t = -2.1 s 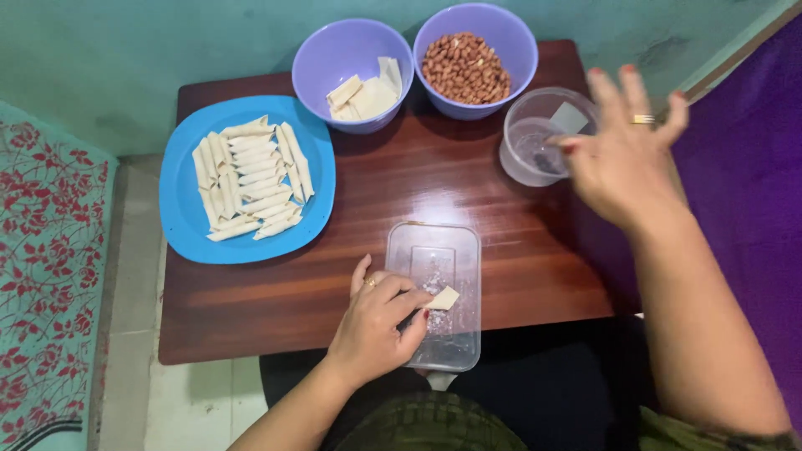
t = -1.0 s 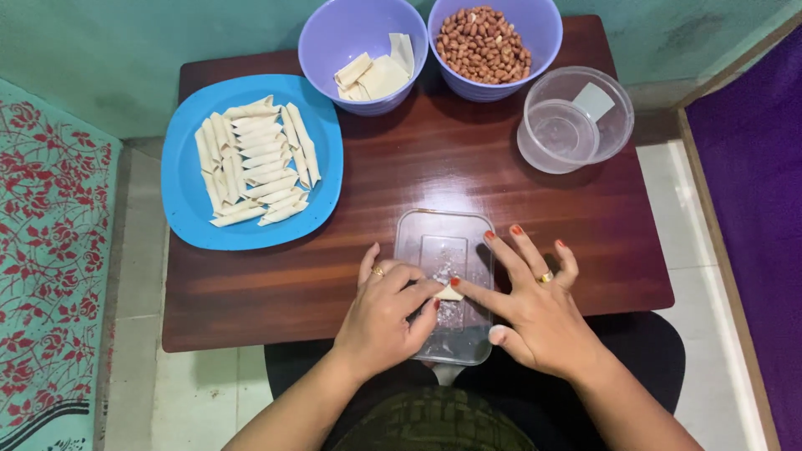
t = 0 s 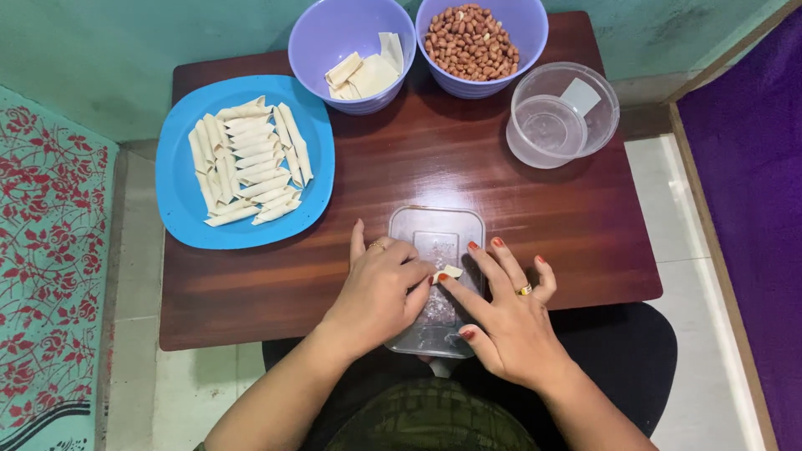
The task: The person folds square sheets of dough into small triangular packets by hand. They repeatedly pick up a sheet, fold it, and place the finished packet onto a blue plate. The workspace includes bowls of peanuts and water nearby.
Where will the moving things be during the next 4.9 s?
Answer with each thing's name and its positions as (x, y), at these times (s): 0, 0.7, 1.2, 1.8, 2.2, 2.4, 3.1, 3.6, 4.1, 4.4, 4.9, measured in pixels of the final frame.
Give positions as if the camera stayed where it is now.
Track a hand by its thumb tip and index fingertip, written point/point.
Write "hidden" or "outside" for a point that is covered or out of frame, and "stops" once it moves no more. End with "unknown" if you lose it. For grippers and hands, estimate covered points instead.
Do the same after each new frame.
small rolled dough packet: (447, 273) (444, 268) (451, 260) (446, 192) (444, 188) (443, 187) (436, 185) (439, 194) stops
left hand: (428, 280)/(434, 275) (437, 275)/(435, 267) (443, 273)/(440, 267) (439, 195)/(442, 193) (435, 198)/(439, 183) (437, 196)/(438, 177) (440, 192)/(435, 173) (440, 203)/(436, 186) stops
right hand: (459, 327)/(444, 280) (490, 297)/(468, 256) (485, 289)/(481, 252) (441, 204)/(439, 186) (451, 198)/(445, 180) (455, 195)/(449, 182) (449, 203)/(446, 189) (451, 202)/(445, 190) (452, 210)/(445, 195) (448, 209)/(443, 191) (452, 213)/(446, 183)

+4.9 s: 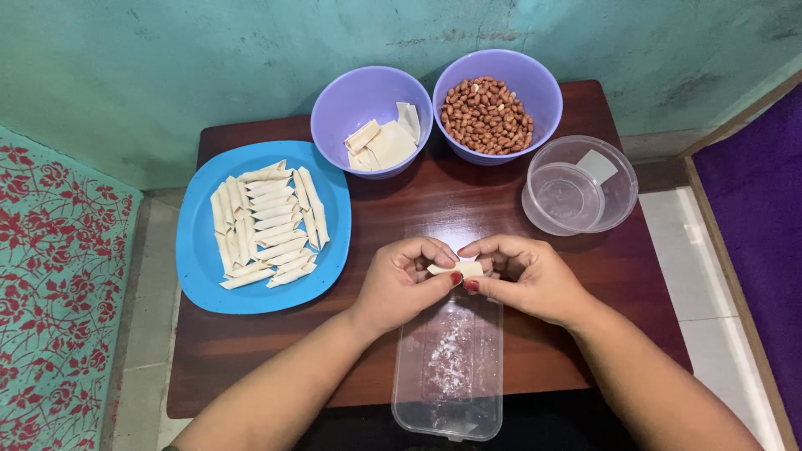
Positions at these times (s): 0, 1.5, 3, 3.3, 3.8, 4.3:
small rolled dough packet: (457, 269) (457, 280) (459, 283) (452, 296) (446, 295) (460, 277)
left hand: (460, 279)/(451, 266) (458, 280)/(461, 271) (459, 277)/(462, 278) (461, 286)/(465, 287) (455, 286)/(459, 281) (460, 281)/(467, 278)
right hand: (469, 289)/(462, 256) (461, 288)/(467, 270) (458, 291)/(459, 277) (462, 297)/(463, 291) (460, 301)/(459, 288) (477, 282)/(461, 267)

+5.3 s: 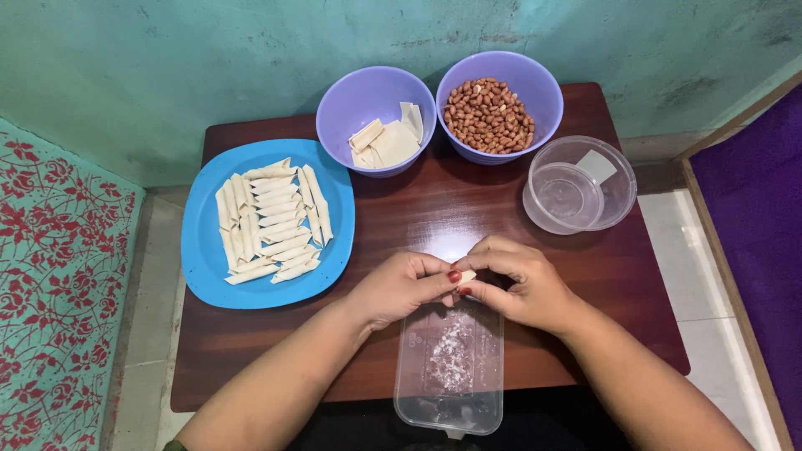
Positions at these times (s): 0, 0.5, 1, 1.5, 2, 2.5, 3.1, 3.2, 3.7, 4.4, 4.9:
small rolled dough packet: (462, 278) (460, 272) (450, 272) (451, 268) (449, 269) (448, 269) (439, 259) (387, 227) (290, 195) (304, 181) (310, 187)
left hand: (461, 276)/(466, 280) (462, 278)/(470, 276) (464, 284)/(452, 260) (465, 282)/(462, 255) (462, 280)/(460, 259) (464, 281)/(461, 257) (448, 270)/(447, 249) (408, 239)/(399, 216) (295, 211)/(302, 202) (302, 194)/(312, 184) (302, 179)/(310, 173)
right hand: (456, 289)/(453, 269) (463, 292)/(458, 258) (464, 278)/(463, 269) (468, 273)/(468, 268) (466, 272)/(469, 268) (468, 271)/(467, 267) (472, 282)/(468, 238) (479, 272)/(475, 242) (471, 276)/(468, 255) (467, 276)/(463, 258) (467, 274)/(464, 260)

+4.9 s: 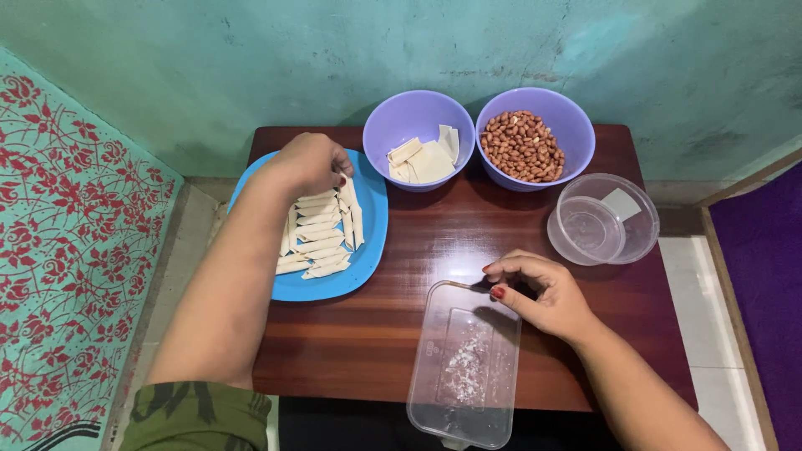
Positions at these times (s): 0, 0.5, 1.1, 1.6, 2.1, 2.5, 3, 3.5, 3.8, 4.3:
square dough sheet: (449, 140) (449, 140) (449, 140) (449, 140) (453, 142) (461, 133) (466, 260) (472, 414) stops
left hand: (339, 183)/(346, 178) (368, 141)/(369, 138) (406, 143)/(407, 141) (403, 122)/(411, 116) (438, 144)/(444, 138) (437, 129)/(434, 121) (457, 309)/(474, 307) (471, 415)/(477, 424) (471, 414)/(473, 424) (457, 419)/(448, 380)
right hand: (489, 288)/(487, 274) (490, 286)/(487, 275) (488, 289)/(486, 281) (485, 291)/(484, 283) (488, 291)/(486, 283) (487, 290)/(486, 282) (533, 297)/(532, 288) (552, 390)/(548, 384) (544, 374)/(538, 374) (545, 378)/(544, 375)

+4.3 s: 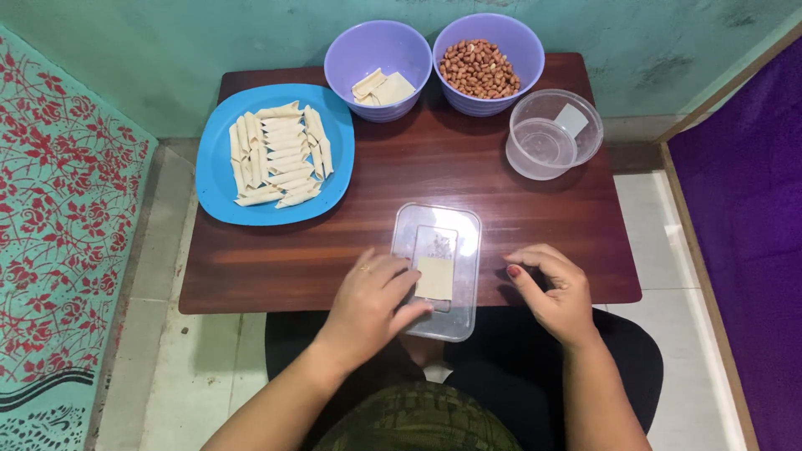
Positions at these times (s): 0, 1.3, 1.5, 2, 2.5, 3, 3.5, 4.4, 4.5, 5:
left hand: (430, 307)/(420, 273) (421, 303)/(433, 276) (420, 301)/(432, 276) (418, 287)/(432, 287) (402, 296)/(408, 276) (400, 295)/(408, 280) (419, 346)/(422, 290) (439, 335)/(427, 269) (436, 337)/(424, 273) (434, 332)/(423, 274)
right hand: (507, 265)/(507, 264) (512, 264)/(513, 264) (512, 263)/(513, 263) (511, 264)/(514, 261) (475, 281)/(446, 264) (479, 292)/(447, 276) (452, 310)/(443, 280) (495, 68)/(483, 65) (480, 67)/(471, 61) (466, 58)/(467, 67)

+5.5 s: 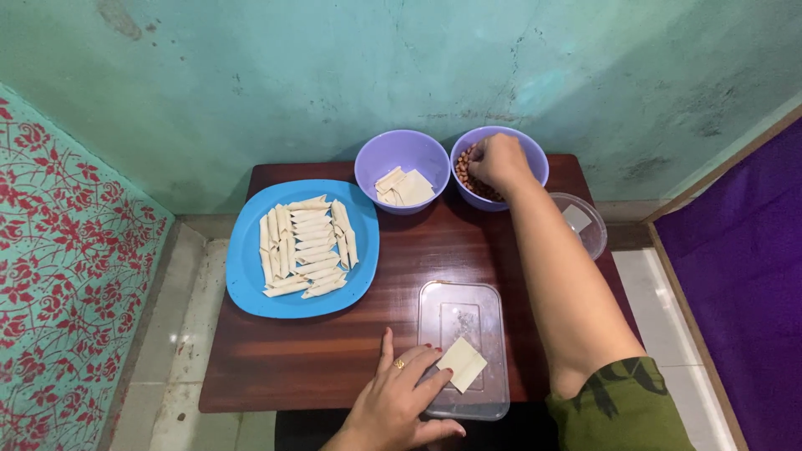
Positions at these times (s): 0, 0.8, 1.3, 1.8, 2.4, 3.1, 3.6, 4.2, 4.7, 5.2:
pinch of peanuts: (475, 155) (486, 218) (487, 321) (473, 357) (461, 373) (460, 371) (458, 370) hidden hidden hidden
left hand: (463, 435)/(448, 376) (458, 416)/(453, 381) (454, 406)/(452, 380) (459, 390)/(458, 381) (457, 382)/(454, 378) (457, 371)/(451, 366) (453, 371)/(450, 370) (453, 382)/(453, 372) stops
right hand: (478, 168)/(471, 162) (499, 221)/(483, 219) (495, 329)/(485, 321) (479, 359)/(472, 350) (468, 377)/(462, 373) (472, 382)/(468, 377) (469, 377)/(466, 374) stops

